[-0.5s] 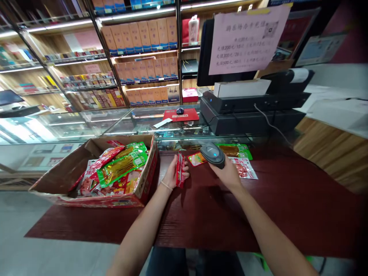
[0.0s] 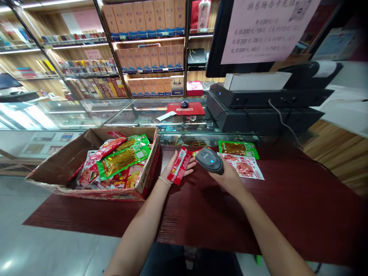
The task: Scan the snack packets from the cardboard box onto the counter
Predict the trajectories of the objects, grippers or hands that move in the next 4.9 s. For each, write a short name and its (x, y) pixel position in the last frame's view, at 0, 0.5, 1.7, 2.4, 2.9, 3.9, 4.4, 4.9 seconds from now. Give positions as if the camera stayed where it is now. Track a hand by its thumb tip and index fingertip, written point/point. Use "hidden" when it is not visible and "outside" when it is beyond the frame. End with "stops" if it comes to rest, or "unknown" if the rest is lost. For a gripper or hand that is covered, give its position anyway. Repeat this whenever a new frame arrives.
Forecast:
handheld barcode scanner: (210, 161) (208, 166) (251, 148) (191, 153) (202, 150) (220, 154) (217, 158) (248, 146)
red snack packet with white stripe: (180, 166) (180, 167) (212, 152) (199, 155) stops
green snack packet: (120, 161) (120, 161) (120, 161) (127, 154) (115, 137) (185, 149) (185, 148) (194, 146)
left hand: (177, 152)/(192, 155) (181, 155)/(193, 158) (214, 156)/(217, 147) (128, 160)/(127, 150) (117, 140)/(120, 133) (186, 154)/(181, 153) (186, 153)/(181, 154) (191, 153)/(191, 149)
right hand: (208, 171)/(210, 156) (207, 177)/(205, 163) (240, 153)/(241, 159) (186, 162)/(189, 157) (194, 159)/(198, 154) (218, 163)/(221, 157) (214, 165)/(215, 155) (239, 152)/(241, 153)

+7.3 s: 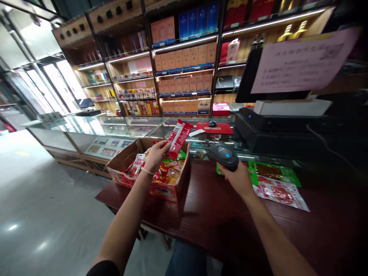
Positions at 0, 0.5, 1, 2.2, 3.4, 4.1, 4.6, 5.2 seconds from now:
handheld barcode scanner: (225, 156) (274, 161) (247, 175) (302, 180) (213, 151) (216, 153) (265, 161) (254, 173)
red snack packet with white stripe: (179, 139) (226, 155) (223, 165) (267, 178) stops
green snack packet: (178, 156) (178, 156) (178, 156) (178, 156) (172, 152) (172, 140) (224, 145) (219, 160)
left hand: (173, 144)/(174, 143) (219, 160)/(217, 157) (214, 168)/(214, 167) (259, 189)/(264, 184) (169, 155)/(167, 149) (164, 135)/(168, 139) (225, 150)/(223, 150) (221, 165)/(218, 169)
right hand: (219, 164)/(222, 158) (266, 169)/(277, 163) (246, 184)/(246, 173) (295, 187)/(300, 180) (212, 160)/(213, 154) (214, 162)/(215, 156) (261, 170)/(264, 163) (251, 180)/(254, 172)

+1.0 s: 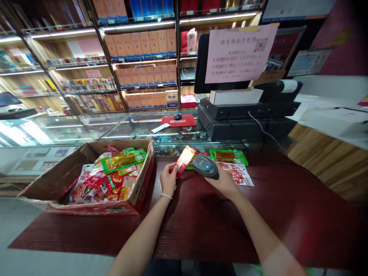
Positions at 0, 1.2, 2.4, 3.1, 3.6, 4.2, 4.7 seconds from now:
handheld barcode scanner: (205, 166) (246, 162) (171, 148) (174, 150) (219, 150) (211, 163) (235, 151)
red snack packet with white stripe: (184, 160) (223, 165) stops
green snack packet: (123, 160) (123, 160) (125, 157) (115, 144) (175, 142) (179, 157) (197, 160)
left hand: (176, 166)/(176, 164) (217, 176)/(221, 171) (122, 161)/(121, 153) (108, 137)/(116, 142) (180, 147)/(179, 146) (183, 160)/(181, 165) (189, 164)/(191, 160)
right hand: (205, 176)/(205, 165) (241, 170)/(245, 162) (169, 159)/(172, 151) (173, 160)/(174, 153) (216, 160)/(218, 152) (209, 171)/(211, 162) (229, 158)/(231, 156)

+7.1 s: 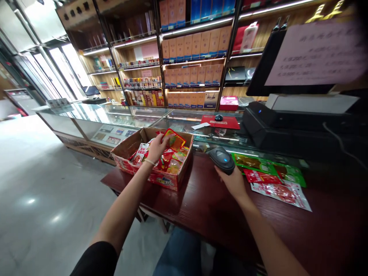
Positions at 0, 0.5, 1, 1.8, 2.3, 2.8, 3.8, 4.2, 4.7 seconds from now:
handheld barcode scanner: (222, 159) (262, 159) (254, 168) (236, 183) (304, 167) (292, 166) (225, 161) (232, 160) (255, 161)
red-edged orange snack packet: (174, 140) (225, 147) (205, 168) (206, 167) (250, 171) (255, 175) (251, 176) stops
red-edged orange snack packet: hidden hidden (182, 152) (182, 152) (182, 152) (182, 152) (181, 152) (177, 134) (219, 153)
left hand: (169, 139)/(169, 140) (214, 142)/(213, 142) (210, 160)/(216, 162) (206, 156)/(213, 158) (244, 170)/(239, 168) (241, 172)/(241, 167) (182, 157)/(176, 153) (176, 141)/(173, 135) (221, 158)/(217, 155)
right hand: (216, 167)/(219, 162) (253, 164)/(256, 166) (246, 173)/(250, 168) (236, 192)/(231, 177) (289, 171)/(292, 173) (282, 170)/(284, 168) (220, 169)/(220, 167) (226, 167)/(230, 170) (247, 167)/(255, 162)

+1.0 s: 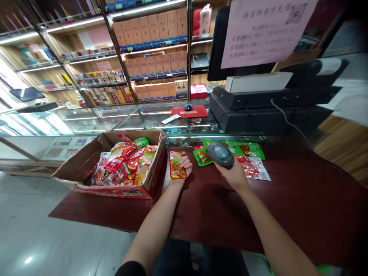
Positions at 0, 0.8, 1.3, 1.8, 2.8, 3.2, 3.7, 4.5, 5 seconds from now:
handheld barcode scanner: (220, 155) (206, 175) (259, 144) (251, 146) (192, 155) (199, 153) (220, 149) (214, 155) (228, 149)
red-edged orange snack packet: (178, 165) (179, 164) (218, 158) (223, 161) (220, 163) stops
red-edged orange snack packet: (148, 156) (148, 156) (148, 156) (148, 156) (148, 154) (137, 135) (186, 147) (188, 154) (201, 154)
left hand: (181, 155)/(187, 156) (177, 151)/(184, 152) (214, 158)/(209, 156) (211, 160)/(211, 155) (151, 160)/(142, 157) (137, 144)/(133, 137) (188, 153)/(186, 150) (189, 158)/(184, 154) (197, 162)/(195, 153)
right hand: (214, 162)/(218, 155) (206, 185)/(201, 170) (249, 151)/(251, 152) (243, 152)/(245, 149) (188, 165)/(189, 162) (194, 161)/(199, 162) (214, 156)/(220, 149) (212, 163)/(215, 154) (221, 156)/(227, 151)

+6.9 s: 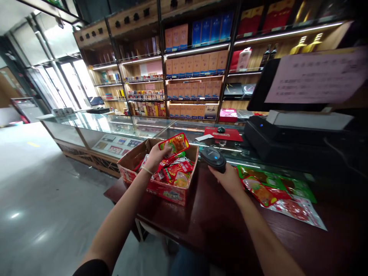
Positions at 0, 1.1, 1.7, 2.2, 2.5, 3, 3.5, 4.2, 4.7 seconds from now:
handheld barcode scanner: (213, 159) (254, 184) (293, 181) (354, 194) (335, 189) (261, 164) (208, 159) (222, 162) (241, 171)
red-edged orange snack packet: (174, 145) (225, 172) (237, 175) (287, 195) (287, 196) stops
red snack packet with white stripe: hidden (166, 160) (166, 160) (166, 160) (166, 160) (166, 160) (168, 159) (182, 150) (211, 159)
left hand: (172, 147)/(171, 145) (225, 174)/(221, 171) (235, 177)/(232, 174) (276, 188)/(270, 183) (272, 186)/(269, 178) (219, 160)/(221, 157) (168, 166)/(168, 156) (182, 155)/(181, 152) (209, 163)/(207, 162)
right hand: (210, 167)/(212, 162) (252, 192)/(255, 180) (285, 186)/(287, 184) (336, 197)/(344, 199) (320, 192)/(325, 193) (253, 172)/(254, 173) (205, 168)/(207, 165) (217, 170)/(220, 163) (238, 183)/(240, 171)

